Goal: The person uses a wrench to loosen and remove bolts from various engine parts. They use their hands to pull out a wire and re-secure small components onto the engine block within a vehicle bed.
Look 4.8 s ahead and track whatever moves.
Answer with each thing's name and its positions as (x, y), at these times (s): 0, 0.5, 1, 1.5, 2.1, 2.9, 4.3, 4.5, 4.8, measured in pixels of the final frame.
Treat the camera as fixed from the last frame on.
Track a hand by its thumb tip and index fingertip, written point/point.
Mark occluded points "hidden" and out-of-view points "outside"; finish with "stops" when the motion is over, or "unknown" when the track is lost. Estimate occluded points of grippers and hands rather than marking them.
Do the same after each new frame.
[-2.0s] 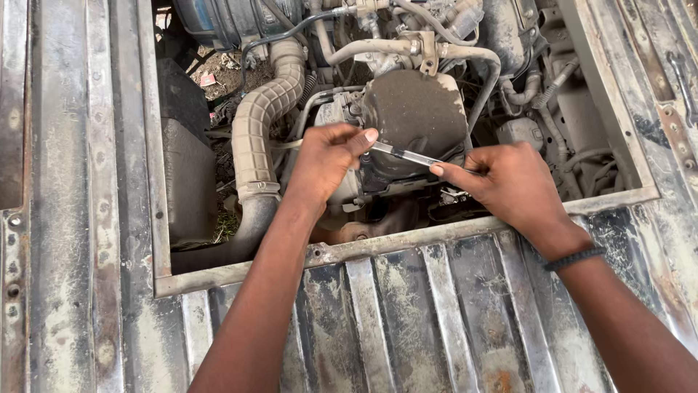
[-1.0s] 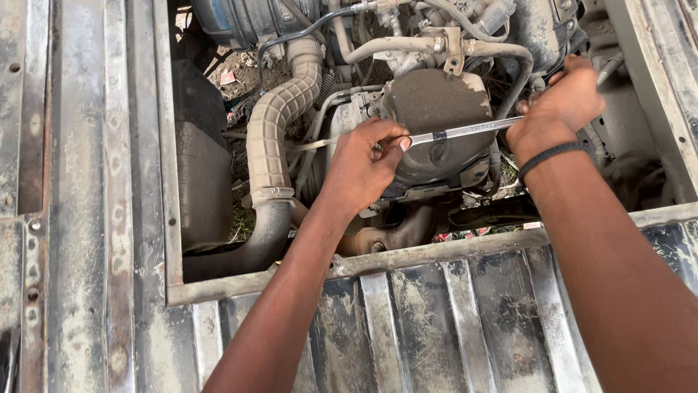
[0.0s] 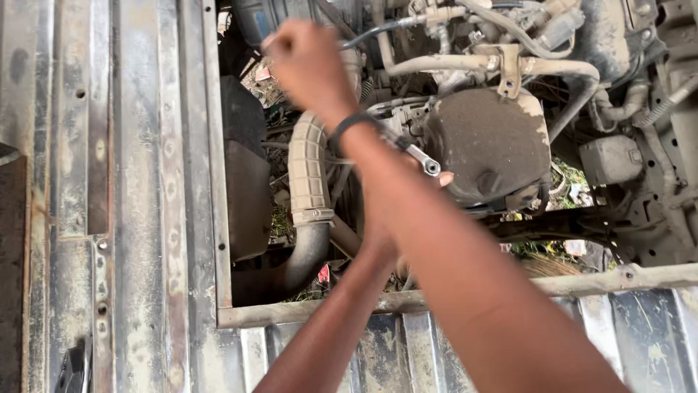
silver ring wrench with black tape band: (390, 135) (359, 172) (377, 206) (379, 238) (468, 265) (500, 232) (450, 121) (428, 135) (381, 166)
metal socket with extension bar: (432, 169) (441, 169) (446, 180) hidden hidden hidden (443, 170) (439, 168) (433, 166)
left hand: (436, 168)/(434, 169) (453, 178)/(438, 164) (454, 189)/(468, 166) (448, 190)/(449, 176) (436, 181)/(449, 177) (429, 180)/(440, 173) (446, 181)/(438, 160) (433, 180)/(431, 166) (444, 184)/(431, 171)
right hand: (275, 41)/(271, 51) (219, 175)/(237, 183) (223, 245)/(253, 260) (271, 315)/(286, 311) (459, 381)/(465, 371) (528, 199)/(577, 193) (421, 54)/(430, 66) (369, 62)/(375, 73) (267, 155)/(300, 168)

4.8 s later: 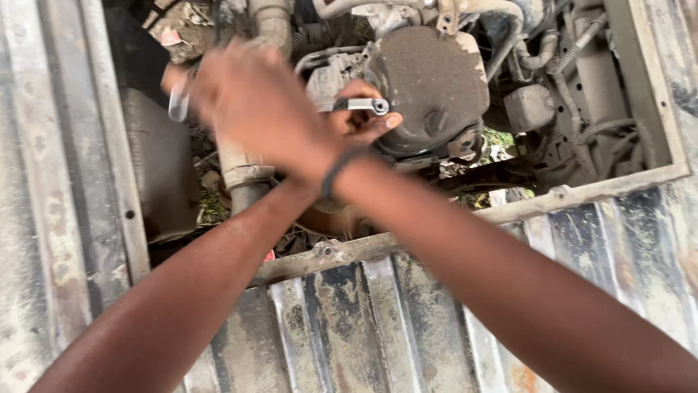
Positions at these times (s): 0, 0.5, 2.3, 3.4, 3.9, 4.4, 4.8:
silver ring wrench with black tape band: (325, 106) (329, 164) (336, 76) (378, 150) (451, 125) (451, 65) (472, 121)
metal socket with extension bar: (380, 107) hidden (380, 109) (394, 108) (382, 107) (370, 106) (385, 106)
left hand: (392, 124)/(378, 113) (398, 121)/(398, 106) (390, 111)/(379, 100) (395, 131)/(390, 116) (381, 116)/(372, 109) (390, 116)/(375, 104) (400, 119)/(387, 99)
right hand: (189, 92)/(233, 112) (257, 234)/(272, 233) outside/(246, 14) (327, 251)/(351, 236) (487, 177)/(474, 147) (475, 89)/(465, 27) (494, 152)/(495, 130)

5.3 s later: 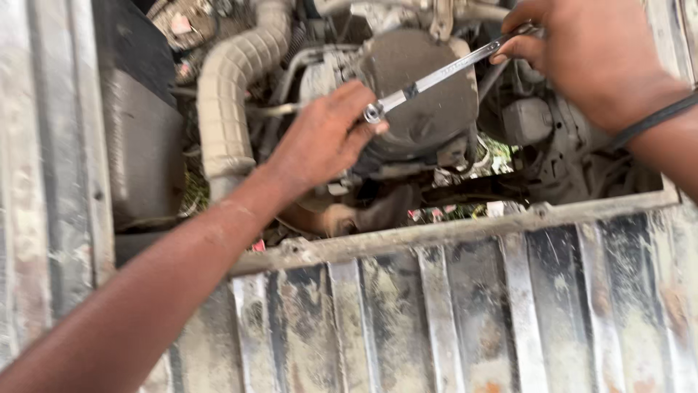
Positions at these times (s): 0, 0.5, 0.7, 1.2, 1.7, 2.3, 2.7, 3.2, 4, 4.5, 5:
silver ring wrench with black tape band: (452, 69) (389, 120) (289, 104) (354, 185) (503, 140) (402, 31) (375, 69) (309, 161) (428, 29) (302, 64) (280, 86)
metal socket with extension bar: (372, 114) (387, 122) (381, 114) (396, 115) (398, 115) (390, 109) (388, 109) (386, 108) (396, 111) hidden hidden
left hand: (390, 124)/(382, 109) (387, 138)/(383, 123) (395, 134)/(380, 125) (390, 131)/(386, 121) (394, 130)/(385, 115) (383, 129)/(377, 119) (373, 138)/(385, 125) (381, 128)/(379, 108) (383, 131)/(383, 117) (379, 139)/(384, 126) (384, 137)/(387, 114)
right hand: (500, 59)/(517, 35) outside/(301, 7) (191, 91)/(198, 99) (316, 307)/(307, 293) (590, 176)/(583, 159) outside outside (264, 228)/(242, 213) (378, 22)/(437, 61) (303, 83)/(304, 51) (306, 101)/(290, 96)

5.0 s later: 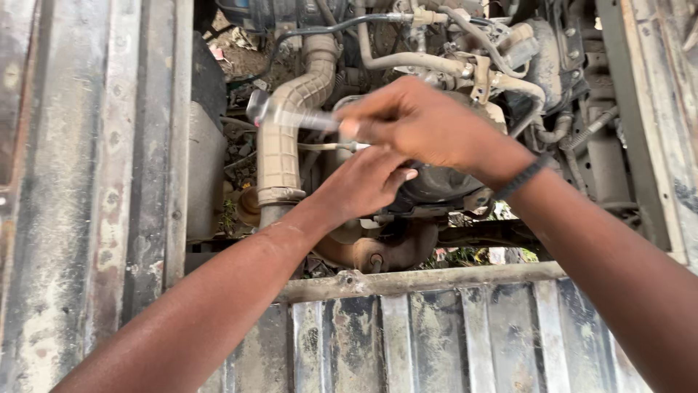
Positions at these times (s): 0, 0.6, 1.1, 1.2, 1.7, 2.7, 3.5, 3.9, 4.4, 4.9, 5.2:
silver ring wrench with black tape band: (327, 121) (446, 76) (447, 87) (448, 89) (431, 91) (496, 103) (526, 96) (526, 96) (521, 98) (513, 104) (521, 107)
metal socket with extension bar: hidden hidden hidden hidden hidden hidden hidden hidden hidden (405, 136) (359, 205)
left hand: (410, 173)/(414, 153) (414, 167)/(428, 152) (420, 160)/(405, 155) (416, 154)/(402, 149) (400, 158)/(391, 157) (393, 146)/(376, 147) (421, 159)/(388, 159) (396, 157)/(394, 149) (428, 158)/(408, 152) (395, 119)/(399, 117) (357, 125)/(369, 144)
right hand: (352, 138)/(334, 130) (450, 84)/(457, 78) (440, 76)/(452, 84) (438, 77)/(450, 85) (431, 88)/(438, 93) (475, 88)/(483, 95) (537, 90)/(531, 105) (537, 89)/(527, 109) (531, 91)/(518, 113) (526, 94)/(512, 116) (534, 92)/(519, 117)

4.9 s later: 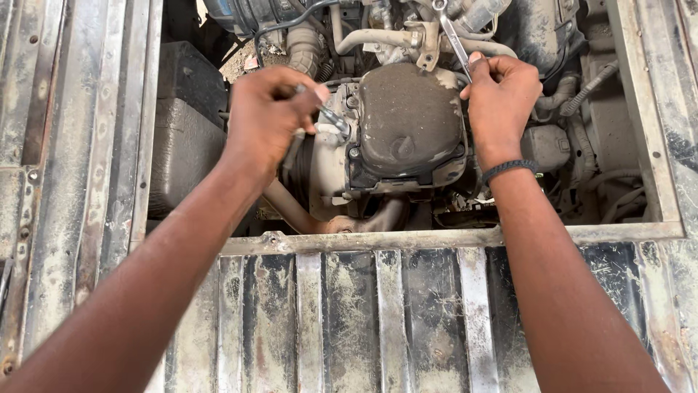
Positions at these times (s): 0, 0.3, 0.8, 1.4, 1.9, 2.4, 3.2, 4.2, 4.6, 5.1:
silver ring wrench with black tape band: (467, 66) (471, 67) (467, 65) (470, 69) (469, 66) (470, 67) (467, 68) (463, 67) (462, 58) (494, 78)
metal socket with extension bar: (325, 112) (324, 187) (355, 153) (358, 152) (357, 150) (356, 151) (352, 144) (339, 128) hidden hidden
left hand: (310, 98)/(316, 97) (313, 114)/(326, 129) (349, 163)/(359, 144) (354, 166)/(354, 151) (355, 156)/(347, 149) (358, 161)/(347, 145) (348, 147)/(356, 137) (343, 133)/(343, 131) (338, 117)/(332, 124) outside
right hand: (477, 53)/(471, 79) (480, 48)/(475, 78) (477, 46)/(471, 78) (477, 51)/(471, 79) (476, 49)/(470, 77) (476, 50)/(471, 78) (474, 49)/(470, 80) (469, 50)/(465, 80) (468, 54)/(464, 74) (487, 78)/(484, 79)

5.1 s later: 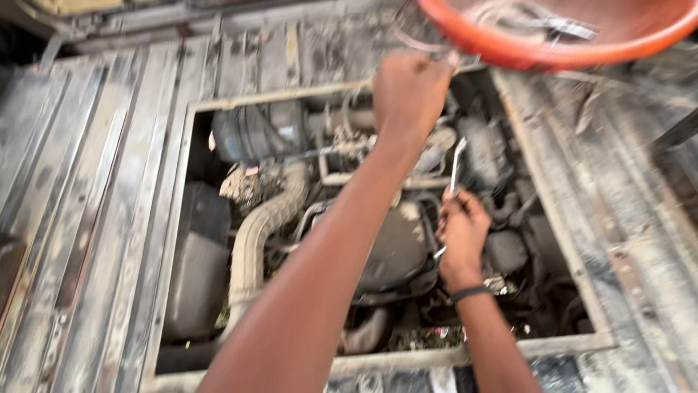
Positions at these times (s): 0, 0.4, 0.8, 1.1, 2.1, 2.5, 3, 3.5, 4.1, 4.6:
silver ring wrench with black tape band: (450, 196) (452, 202) (355, 211) (315, 233) (269, 241) (271, 224) (301, 208) (308, 209) (320, 213) (337, 241)
metal socket with extension bar: hidden hidden hidden hidden (419, 175) (438, 228) (432, 237) (431, 239) stops
left hand: (453, 54)/(439, 77) (468, 93)/(441, 117) (361, 193)/(369, 207) (285, 195)/(314, 217) (224, 204)/(268, 222) (259, 198)/(287, 215) (280, 200)/(300, 200) (329, 214)/(333, 222) (321, 216)/(331, 220) (366, 238)/(345, 234)
right hand: (444, 196)/(441, 197) (447, 196)/(442, 196) (365, 213)/(355, 205) (345, 226)/(327, 221) (408, 195)/(408, 181) (427, 236)/(429, 230) (424, 248)/(424, 238) (423, 251)/(422, 240) stops

